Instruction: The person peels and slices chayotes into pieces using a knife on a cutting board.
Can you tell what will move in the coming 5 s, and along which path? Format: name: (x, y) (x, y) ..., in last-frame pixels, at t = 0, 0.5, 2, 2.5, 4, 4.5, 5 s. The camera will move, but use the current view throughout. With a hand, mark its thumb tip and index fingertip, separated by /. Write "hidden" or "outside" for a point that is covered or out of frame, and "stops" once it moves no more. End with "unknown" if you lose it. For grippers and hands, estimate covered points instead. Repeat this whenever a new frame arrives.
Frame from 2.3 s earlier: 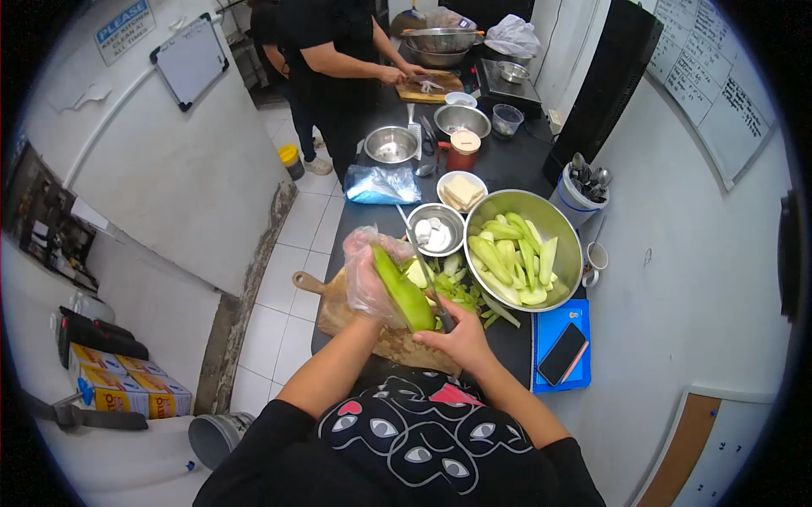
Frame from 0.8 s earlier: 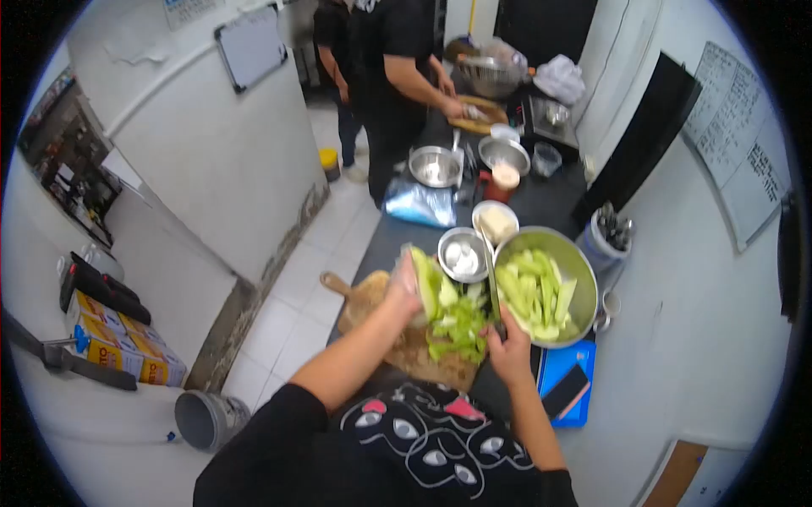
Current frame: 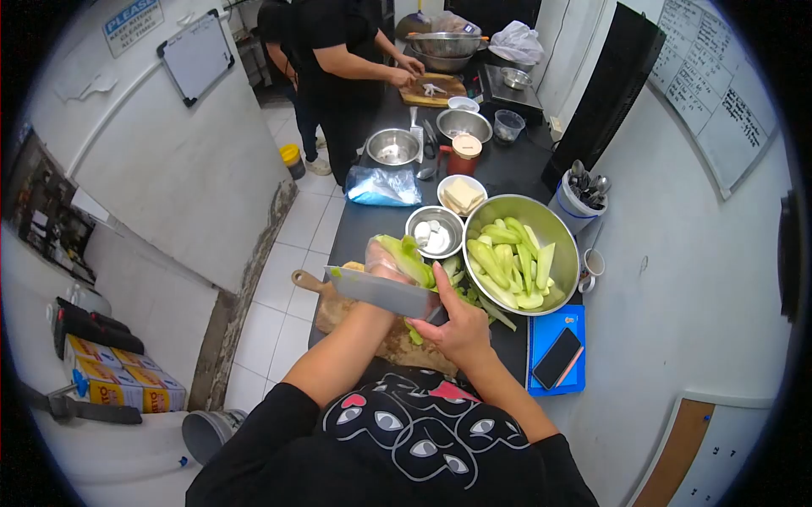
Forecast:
kitchen knife: (391, 295) (391, 282) (399, 309) (385, 307) (433, 297) (412, 321) (436, 298)
chayote wedge: (406, 260) (403, 259) (398, 267) (413, 282) (388, 280) (390, 275) (393, 285)
left hand: (377, 238)/(396, 239) (371, 240)/(398, 239) (386, 234)/(397, 241) (402, 240)/(413, 237) (381, 241)/(392, 236) (394, 238)/(403, 232) (392, 239)/(403, 231)
right hand: (413, 324)/(439, 264) (417, 315)/(438, 264) (421, 342)/(433, 301) (409, 343)/(417, 297) (452, 319)/(463, 294) (438, 345)/(438, 315) (452, 328)/(441, 316)

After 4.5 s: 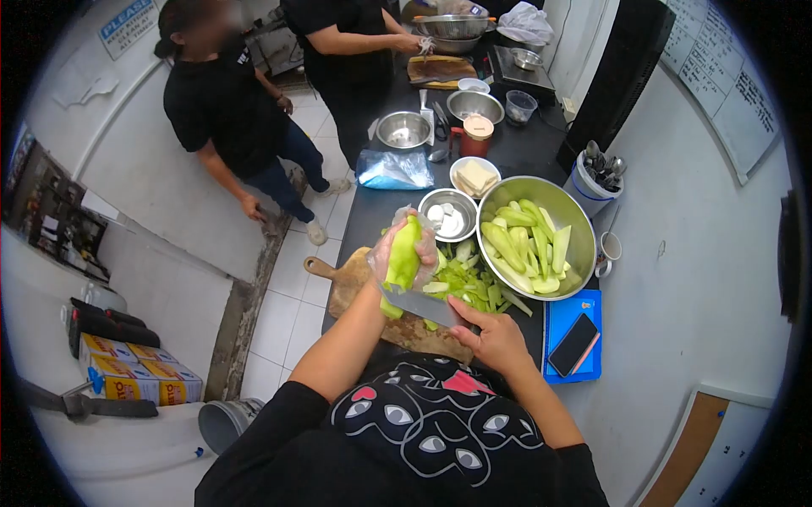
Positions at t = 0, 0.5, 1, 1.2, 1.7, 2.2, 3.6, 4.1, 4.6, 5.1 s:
kitchen knife: (425, 307) (449, 283) (456, 248) (441, 251) (429, 306) (424, 299) (435, 307) (413, 292) (447, 266) (435, 304)
chayote wedge: (401, 260) (404, 270) (436, 260) (440, 259) (401, 244) (405, 241) (406, 246) (431, 263) (421, 269) (409, 258)
left hand: (405, 222)/(414, 215) (403, 222)/(413, 214) (402, 223)/(419, 208) (415, 222)/(445, 217) (378, 211)/(387, 193) (384, 207)/(396, 194) (394, 205)/(413, 196) (425, 223)/(442, 219) (410, 224)/(429, 216) (407, 213)/(422, 208)
right hand: (452, 332)/(451, 301) (466, 314)/(455, 302) (437, 308)/(460, 266) (436, 305)/(458, 262) (452, 338)/(463, 299) (446, 331)/(460, 287) (465, 334)/(468, 300) (450, 323)/(452, 287) (468, 303)/(466, 303) (470, 335)/(469, 303)

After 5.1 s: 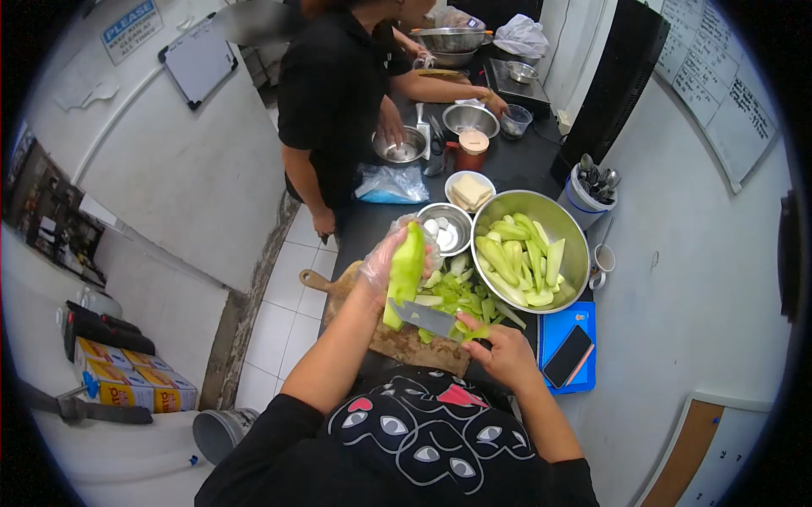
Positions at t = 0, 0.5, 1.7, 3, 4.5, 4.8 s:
kitchen knife: (429, 318) (433, 311) (434, 296) (423, 304) (453, 275) (426, 287)
chayote wedge: (403, 273) (405, 273) (415, 299) (401, 305) (429, 298) (402, 292)
left hand: (401, 228)/(417, 224) (396, 230)/(411, 224) (412, 248)/(428, 250) (402, 266)/(422, 260) (369, 260)/(400, 246) (379, 253)/(399, 245)
right hand: (463, 348)/(462, 317) (463, 342)/(465, 312) (461, 332)/(465, 301) (449, 334)/(452, 308) (440, 325)/(442, 300) (433, 318)/(435, 298)

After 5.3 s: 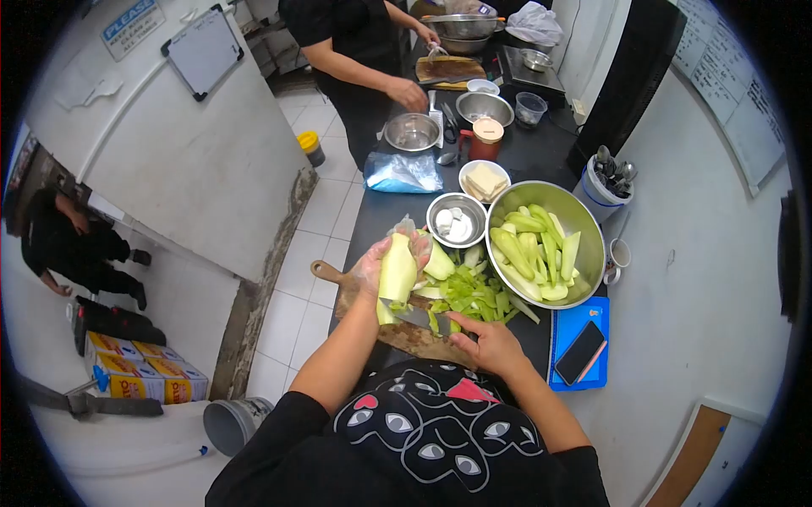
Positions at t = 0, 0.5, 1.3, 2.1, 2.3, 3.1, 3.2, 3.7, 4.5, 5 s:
kitchen knife: (421, 318) (419, 303) (437, 290) (456, 306) (463, 312) (432, 297) (431, 296) (463, 313) (473, 331) (497, 332)
chayote wedge: (396, 276) (401, 286) (411, 300) (411, 302) (416, 286) (396, 268) (396, 269) (490, 255) (533, 280) (533, 280)
left hand: (385, 239)/(404, 230) (391, 243)/(410, 241) (398, 258)/(416, 259) (385, 250)/(389, 248) (397, 268)/(395, 253) (387, 268)/(384, 253) (388, 270)/(386, 254) (485, 243)/(476, 217) (451, 323)/(469, 316) (426, 302)/(436, 293)
right hand: (452, 339)/(451, 319) (450, 327)/(452, 306) (451, 310)/(457, 295) (469, 327)/(481, 299) (471, 341)/(478, 306) (452, 332)/(456, 311) (450, 329)/(455, 312) (469, 340)/(480, 320) (473, 349)/(496, 296) (515, 365)/(522, 318)

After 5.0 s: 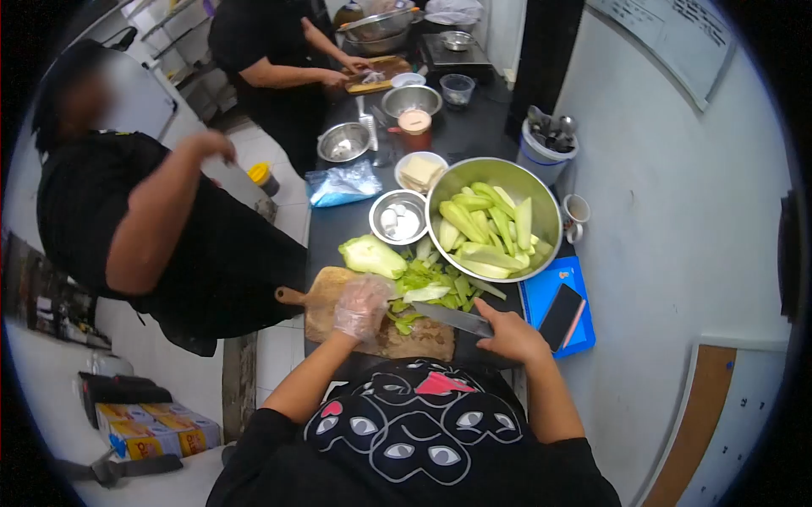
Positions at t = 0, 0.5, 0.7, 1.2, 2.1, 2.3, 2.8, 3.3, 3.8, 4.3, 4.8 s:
kitchen knife: (454, 318) (439, 328) (452, 324) (438, 314) (416, 333) (413, 331) (392, 331) (395, 308) (385, 307) (380, 313) (379, 312)
chayote half: (373, 257) (373, 257) (373, 257) (373, 257) (377, 260) (376, 261) (320, 275) (344, 314) (356, 319) (360, 318) (350, 319)
left hand: (380, 304)/(388, 293) (471, 263)/(489, 254) (485, 257)/(491, 251) (371, 237)/(373, 233) (359, 253)/(353, 255) (355, 257)/(349, 254) (297, 283)/(287, 281) (365, 341)/(361, 332) (311, 329)/(300, 323) (353, 332)/(349, 331) (359, 332)/(341, 325)
right hand: (480, 347)/(477, 299) (469, 353)/(463, 314) (475, 349)/(471, 312) (467, 337)/(459, 304) (440, 346)/(427, 337) (440, 343)/(428, 336) (419, 345)/(409, 335) (418, 327)/(409, 319) (420, 331)/(406, 308) (409, 335)/(406, 321) (408, 333)/(407, 324)

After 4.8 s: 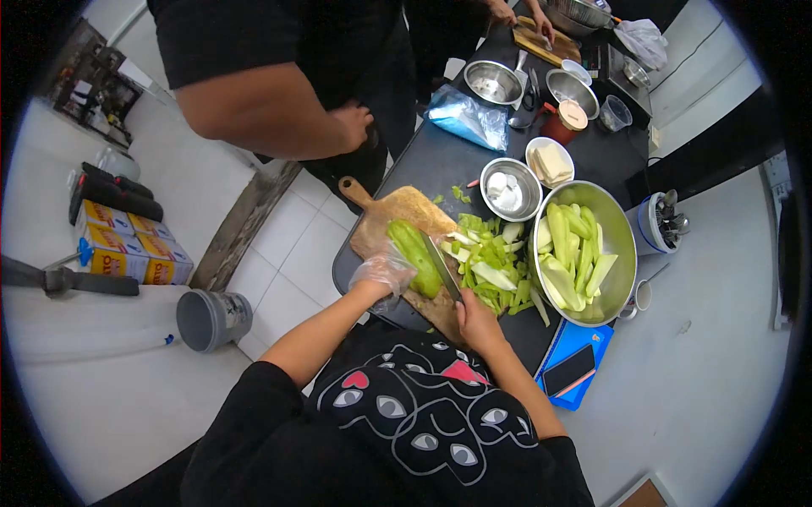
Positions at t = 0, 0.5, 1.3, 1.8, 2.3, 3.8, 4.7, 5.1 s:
kitchen knife: (443, 267) (445, 265) (422, 258) (410, 249) (417, 255) hidden (424, 261) (429, 262)
left hand: (410, 273)/(394, 254) (406, 276)/(391, 241) (397, 270)/(379, 241) (367, 228)/(364, 212) (446, 209)/(451, 180) (431, 263)/(440, 238) (412, 257)/(393, 229) (410, 255)/(394, 227)
right hand: (458, 306)/(462, 295) (461, 303)/(466, 296) (443, 298)/(449, 289) (435, 286)/(441, 280) (435, 278)/(438, 275) (430, 283)/(440, 279) (445, 297)/(449, 274) (441, 297)/(450, 289)

